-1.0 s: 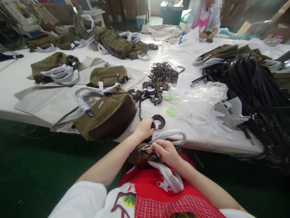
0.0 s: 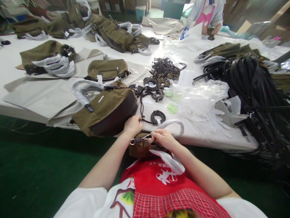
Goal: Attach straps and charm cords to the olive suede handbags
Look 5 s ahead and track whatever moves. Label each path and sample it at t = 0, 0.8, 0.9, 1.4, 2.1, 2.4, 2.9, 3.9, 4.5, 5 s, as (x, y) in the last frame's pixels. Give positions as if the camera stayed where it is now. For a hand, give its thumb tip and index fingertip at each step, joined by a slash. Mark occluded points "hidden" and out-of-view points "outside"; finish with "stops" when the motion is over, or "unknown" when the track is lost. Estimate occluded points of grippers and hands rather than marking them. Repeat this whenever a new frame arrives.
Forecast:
coiled black strap: (158, 117) (160, 117) (160, 118) (161, 117) (155, 120) (155, 120) (157, 119) (141, 147) hidden hidden
left hand: (141, 123)/(142, 121) (150, 127)/(150, 128) (152, 127)/(151, 128) (153, 126)/(151, 128) (155, 137)/(156, 141) (156, 140)/(155, 144) (154, 132)/(155, 133) (138, 148)/(140, 148) (135, 150)/(138, 148) (134, 131)/(137, 129)
right hand: (153, 135)/(153, 141) (151, 134)/(151, 139) (151, 134)/(151, 139) (156, 137)/(155, 134) (158, 141)/(157, 143) (157, 142)/(157, 145) (159, 141)/(159, 144) (146, 162)/(145, 159) (169, 135)/(170, 135) (166, 136)/(166, 130)

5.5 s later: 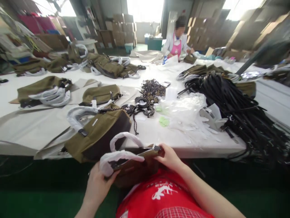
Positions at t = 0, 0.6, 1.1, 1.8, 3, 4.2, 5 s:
small olive suede handbag: (134, 167) (148, 155) (149, 157) (149, 147) (146, 157) (148, 162) (142, 157)
braided cord with metal charm: hidden hidden hidden (154, 97) (148, 119) (153, 142) (97, 146)
left hand: (118, 169)/(113, 164) (139, 137)/(135, 137) (137, 142)/(135, 144) (136, 143)/(135, 142) (142, 129)/(140, 119) (154, 136)/(151, 130) (89, 143)/(83, 140)
right hand: (156, 157)/(158, 151) (171, 141)/(172, 138) (168, 121)/(168, 124) (152, 96)/(154, 95) (149, 114)/(149, 116) (153, 136)/(153, 139) (156, 141)/(152, 138)

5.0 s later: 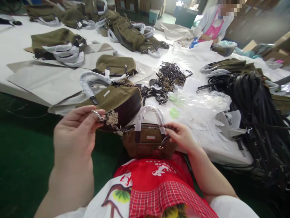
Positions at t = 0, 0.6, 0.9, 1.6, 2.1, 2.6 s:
braided cord with metal charm: (111, 119) (146, 136) (152, 137) (155, 141) (162, 150) (162, 140)
left hand: (104, 114)/(98, 109) (149, 133)/(146, 130) (149, 127)/(150, 130) (153, 144)/(155, 138) (162, 149)/(161, 145) (167, 134)/(162, 130)
right hand: (167, 131)/(163, 127) (156, 132)/(156, 130) (153, 136)/(154, 140) (156, 142)/(157, 144) (165, 149)/(165, 152) (164, 140)/(165, 144)

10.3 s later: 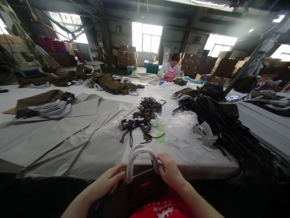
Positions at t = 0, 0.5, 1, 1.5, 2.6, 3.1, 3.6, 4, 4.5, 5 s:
small olive suede handbag: (138, 188) (136, 200) (129, 195) (129, 195) (132, 182) (133, 182) (133, 182) (127, 197) (124, 193) (124, 190)
left hand: (127, 174)/(131, 170) (136, 184)/(136, 188) (132, 197)/(133, 193) (132, 178)/(131, 174) (135, 182)/(138, 190) unknown
right hand: (160, 165)/(156, 164) (155, 192)/(150, 194) (140, 207)/(133, 194) (127, 200)/(126, 204) unknown

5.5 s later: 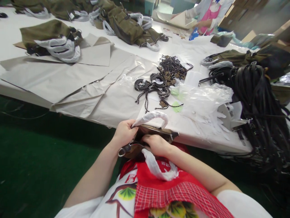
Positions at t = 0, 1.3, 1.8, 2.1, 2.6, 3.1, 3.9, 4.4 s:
small olive suede handbag: (145, 143) (142, 146) (143, 145) (142, 145) (141, 146) (145, 148) (141, 148) (143, 148)
left hand: (138, 128)/(141, 128) (135, 135)/(138, 135) (135, 135)/(137, 134) (135, 134)/(137, 133) (140, 131)/(141, 132) (147, 135)/(146, 139) (141, 135)/(141, 137) (139, 141)/(137, 129)
right hand: (143, 146)/(140, 145) (172, 106)/(174, 105) (180, 102)/(179, 102) (183, 95)/(181, 95) (145, 139)/(142, 140) (151, 132)/(150, 135) (140, 145)/(139, 148) (138, 145)/(136, 148)

